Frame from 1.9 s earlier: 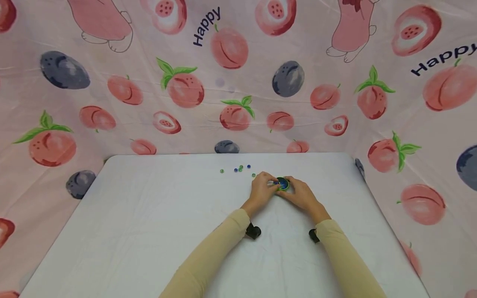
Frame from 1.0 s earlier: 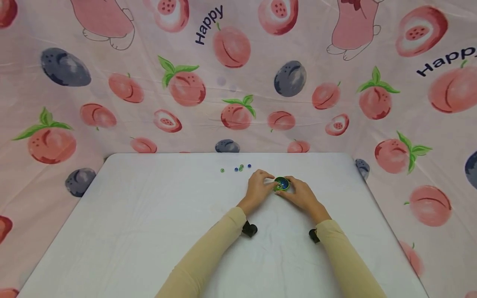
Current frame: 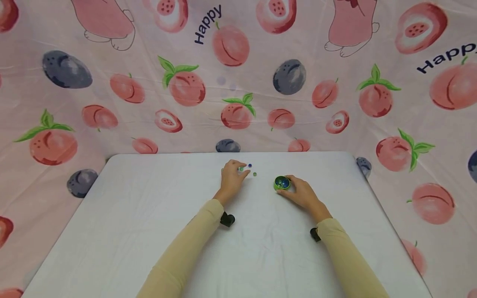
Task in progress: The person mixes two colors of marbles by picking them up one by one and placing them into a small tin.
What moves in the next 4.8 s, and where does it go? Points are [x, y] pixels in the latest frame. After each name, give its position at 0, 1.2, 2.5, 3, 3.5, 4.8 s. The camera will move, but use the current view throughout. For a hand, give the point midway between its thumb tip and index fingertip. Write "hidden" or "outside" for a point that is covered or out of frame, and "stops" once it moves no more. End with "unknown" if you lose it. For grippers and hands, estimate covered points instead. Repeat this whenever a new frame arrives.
green marble: hidden [223, 170] [235, 169] [250, 172] [263, 174] [280, 181]
left hand: [240, 168] [217, 169] [229, 169] [243, 172] [256, 174] [272, 182]

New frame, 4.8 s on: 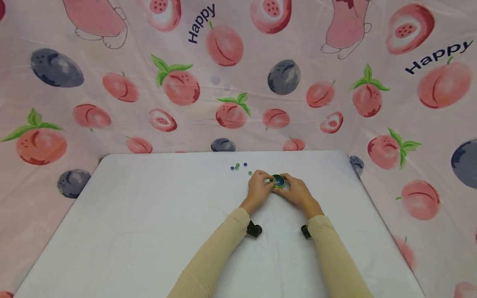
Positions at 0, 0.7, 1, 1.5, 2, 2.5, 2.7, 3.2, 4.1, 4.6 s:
blue marble: [232, 168] [232, 168] [232, 168] [232, 168] [232, 168] [232, 167] [233, 167] [233, 167] [242, 167] [257, 170]
left hand: [267, 181] [263, 177] [256, 174] [237, 165] [226, 165] [225, 166] [226, 166] [225, 167] [234, 167] [249, 171]

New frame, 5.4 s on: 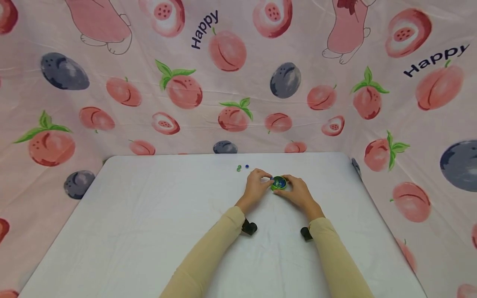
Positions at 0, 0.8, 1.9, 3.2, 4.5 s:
left hand: [264, 179] [268, 183] [248, 170] [232, 169] [239, 170]

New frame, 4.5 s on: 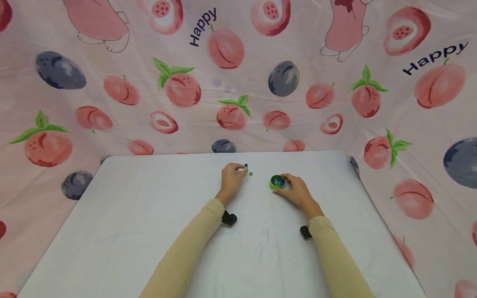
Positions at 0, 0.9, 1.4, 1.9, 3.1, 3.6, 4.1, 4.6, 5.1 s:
green marble: [246, 169] [270, 177] [275, 180] hidden hidden hidden hidden hidden hidden
left hand: [238, 169] [262, 178] [267, 180] [266, 179] [239, 166] [233, 166] [230, 164] [231, 165] [233, 166]

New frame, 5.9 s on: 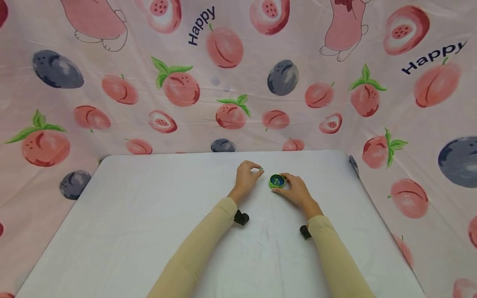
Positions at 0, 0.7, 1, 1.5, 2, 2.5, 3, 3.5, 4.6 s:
green marble: [262, 169] [273, 176] [273, 177] hidden hidden hidden hidden hidden hidden
blue marble: [245, 165] [245, 165] [245, 165] [245, 165] [245, 165] [245, 165] [245, 164] [246, 165] [260, 166]
left hand: [253, 169] [265, 176] [265, 177] [266, 178] [260, 171] [245, 163] [238, 164] [238, 164] [253, 167]

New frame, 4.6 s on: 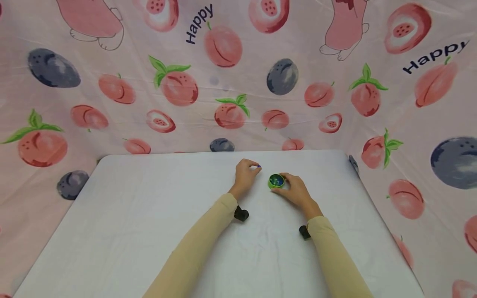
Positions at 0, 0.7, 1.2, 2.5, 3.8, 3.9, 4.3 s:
blue marble: [259, 166] [274, 174] [275, 178] hidden hidden hidden hidden
green marble: [249, 173] [249, 173] [249, 173] hidden [250, 172] [253, 170] [263, 169]
left hand: [252, 167] [266, 174] [267, 178] [247, 167] [243, 170] [245, 170] [255, 168]

